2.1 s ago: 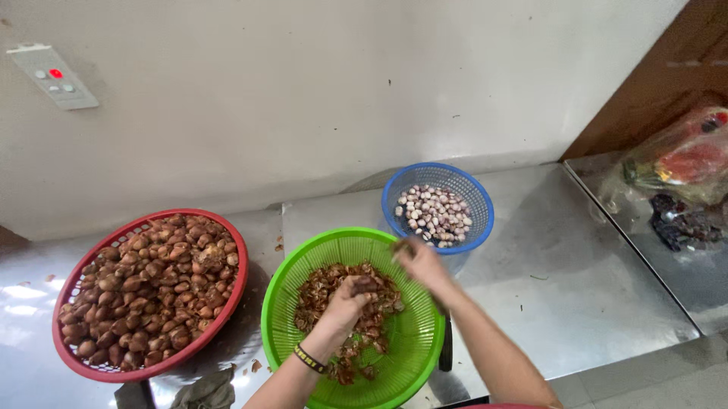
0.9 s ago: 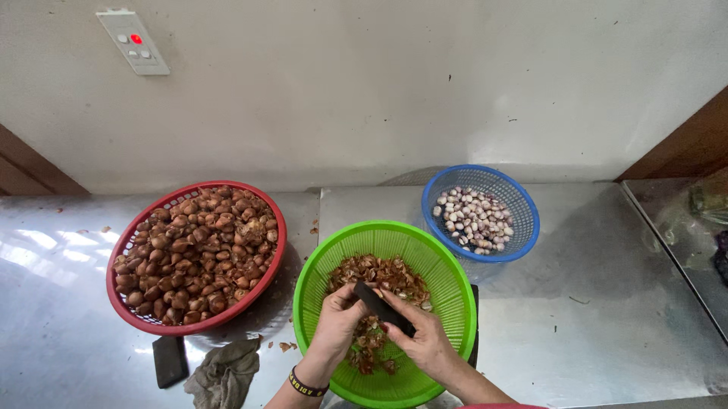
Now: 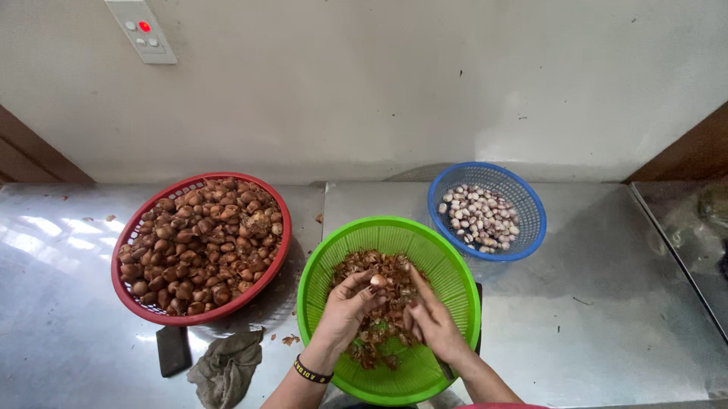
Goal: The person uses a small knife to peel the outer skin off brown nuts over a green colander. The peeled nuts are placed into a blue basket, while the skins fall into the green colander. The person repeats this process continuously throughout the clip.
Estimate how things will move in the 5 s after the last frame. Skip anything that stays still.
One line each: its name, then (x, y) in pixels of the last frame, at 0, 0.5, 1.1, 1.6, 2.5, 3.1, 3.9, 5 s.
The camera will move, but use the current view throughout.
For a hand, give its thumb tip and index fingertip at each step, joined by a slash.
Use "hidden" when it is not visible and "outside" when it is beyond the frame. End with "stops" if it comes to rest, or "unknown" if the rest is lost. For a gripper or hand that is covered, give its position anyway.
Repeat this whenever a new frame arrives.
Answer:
small dark knife: (428, 329) (409, 325) (417, 341) (421, 339) (411, 325) (410, 327) (396, 304) (416, 341)
left hand: (371, 287)/(373, 273) (378, 295)/(384, 285) (372, 287)/(374, 277) (376, 289)/(376, 272) (378, 290)/(378, 276) (376, 288)/(380, 275) (378, 290)/(381, 280) (384, 297)/(386, 281)
right hand: (412, 303)/(413, 269) (397, 311)/(391, 286) (396, 314)/(394, 281) (402, 305)/(402, 277) (407, 303)/(391, 282) (403, 303)/(390, 283) (391, 320)/(398, 286) (408, 315)/(400, 291)

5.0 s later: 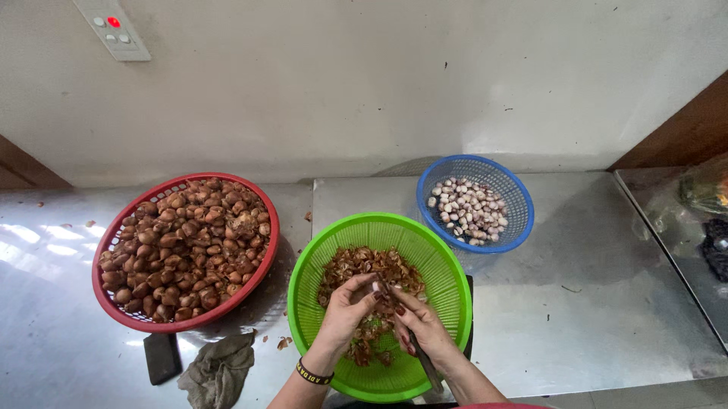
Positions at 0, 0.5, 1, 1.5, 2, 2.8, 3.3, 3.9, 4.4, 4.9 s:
small dark knife: (409, 335) (419, 339) (409, 288) (467, 250) (365, 298) (367, 288) (368, 290) (368, 285) (369, 287) (413, 324)
small brown-skinned nut: (377, 287) (371, 281) (393, 289) hidden hidden hidden hidden hidden hidden hidden
small brown-skinned nut: hidden hidden hidden (243, 257) (355, 273) (359, 282) (363, 275) (364, 280) (363, 280) (379, 276)
left hand: (376, 293)/(378, 277) (364, 281)/(371, 269) (399, 298)/(390, 274) (257, 259)/(250, 245) (340, 274)/(357, 262) (356, 277)/(367, 272) (353, 277)/(362, 265) (354, 276)/(365, 270) (357, 276)/(366, 270) (370, 283)/(377, 278)
right hand: (401, 309)/(392, 286) (407, 301)/(402, 278) (409, 303)/(404, 281) (477, 217)/(455, 230) (371, 316)/(371, 274) (375, 305)/(376, 278) (376, 307)/(377, 274) (376, 299)/(374, 270) (378, 304)/(378, 278) (398, 290)/(394, 272)

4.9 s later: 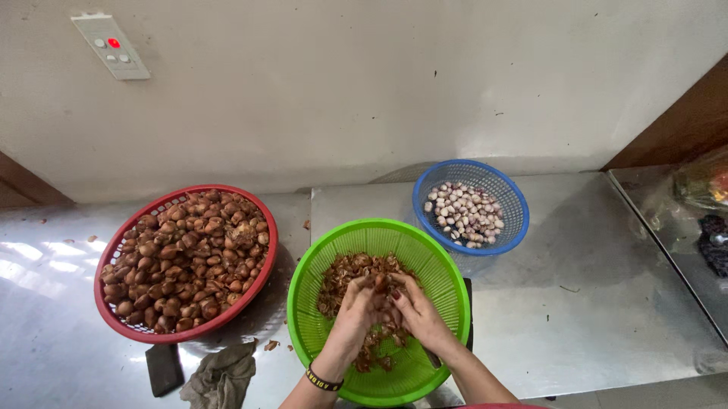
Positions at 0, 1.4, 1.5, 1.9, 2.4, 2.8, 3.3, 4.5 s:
small dark knife: (414, 329) (383, 298) (385, 300) (399, 312) (423, 333) (418, 341) (397, 320) (409, 331)
small brown-skinned nut: (379, 282) (360, 297) (361, 298) (376, 286) (370, 286) (375, 298) stops
left hand: (370, 289)/(376, 284) (372, 295)/(367, 291) (372, 295)/(366, 290) (370, 289)/(375, 275) (369, 289)/(372, 279) (375, 308)/(379, 297) (370, 297)/(376, 297) (373, 306)/(377, 285)
right hand: (398, 295)/(394, 278) (386, 317)/(383, 286) (382, 309)/(381, 284) (401, 296)/(388, 283) (407, 300)/(403, 274) (402, 320)/(387, 295) (390, 318)/(384, 289) (404, 310)/(389, 291)

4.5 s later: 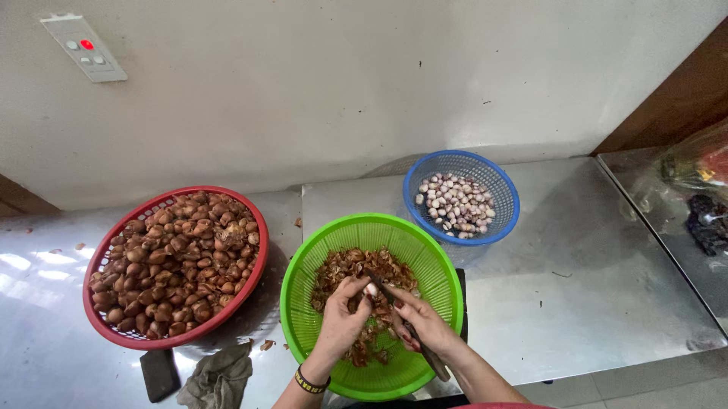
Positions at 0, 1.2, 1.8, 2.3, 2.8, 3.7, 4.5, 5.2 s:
small dark knife: (405, 324) (402, 318) (399, 318) (416, 314) (379, 287) (396, 332) (390, 316) (398, 307)
small brown-skinned nut: (371, 290) (368, 284) (367, 286) (363, 282) (363, 285) (362, 286) (362, 280) (360, 278)
left hand: (368, 300)/(371, 280) (364, 292)/(362, 268) (365, 294)/(363, 271) (354, 282)/(361, 272) (361, 281)/(365, 278) (353, 287)/(353, 257) (355, 284)/(355, 279) (352, 284)/(357, 273)
right hand: (399, 303)/(384, 285) (397, 300)/(382, 282) (395, 300)/(379, 283) (397, 280)/(393, 259) (382, 300)/(378, 274) (377, 316)/(372, 286) (383, 299)/(373, 275) (397, 287)/(382, 270)

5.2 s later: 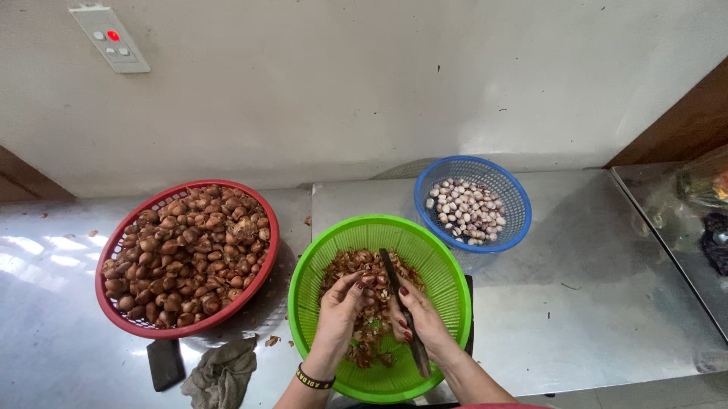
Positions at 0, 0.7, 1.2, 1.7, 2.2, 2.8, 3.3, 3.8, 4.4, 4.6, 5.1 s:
small dark knife: (404, 310) (396, 323) (397, 325) (402, 327) (403, 333) (403, 323) (400, 323) (401, 325) (404, 324) (405, 322) (410, 328)
small brown-skinned nut: (366, 279) (370, 297) (368, 290) (368, 291) (366, 290) (368, 289) (370, 286) (372, 288) (372, 288) (372, 288) (367, 283)
left hand: (359, 285)/(363, 274) (366, 298)/(369, 295) (362, 290)/(366, 286) (361, 294)/(367, 284) (366, 296)/(368, 286) (363, 293)/(369, 281) (363, 291)/(363, 284) (368, 292)/(368, 288) (366, 292)/(370, 281) (366, 291)/(372, 278) (359, 290)/(366, 278)
right hand: (403, 290)/(389, 273) (387, 312)/(379, 289) (389, 307)/(378, 284) (396, 304)/(380, 285) (393, 309)/(380, 288) (399, 301)/(383, 284) (395, 302)/(382, 284) (399, 305)/(383, 287) (406, 302)/(383, 290) (405, 300)/(379, 294) (403, 298)/(394, 278)

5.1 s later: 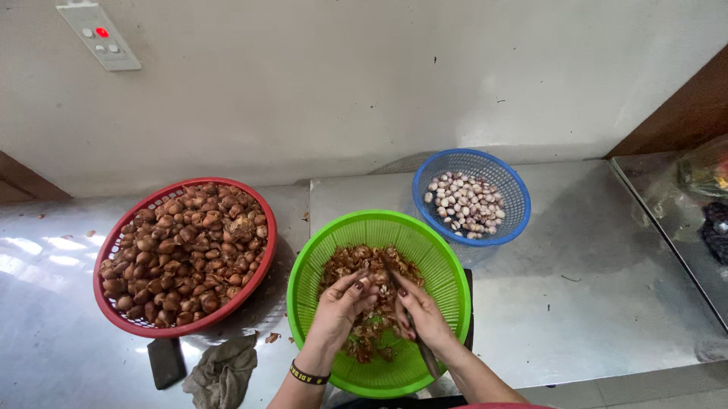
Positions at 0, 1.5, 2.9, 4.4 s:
small dark knife: (411, 322) (402, 331) (397, 327) (474, 205)
left hand: (358, 285)/(365, 273) (363, 290)/(365, 282) (356, 295)/(362, 284) (313, 266)/(312, 249)
right hand: (402, 292)/(393, 272) (385, 306)/(377, 283) (383, 311)/(375, 284) (463, 220)/(475, 192)

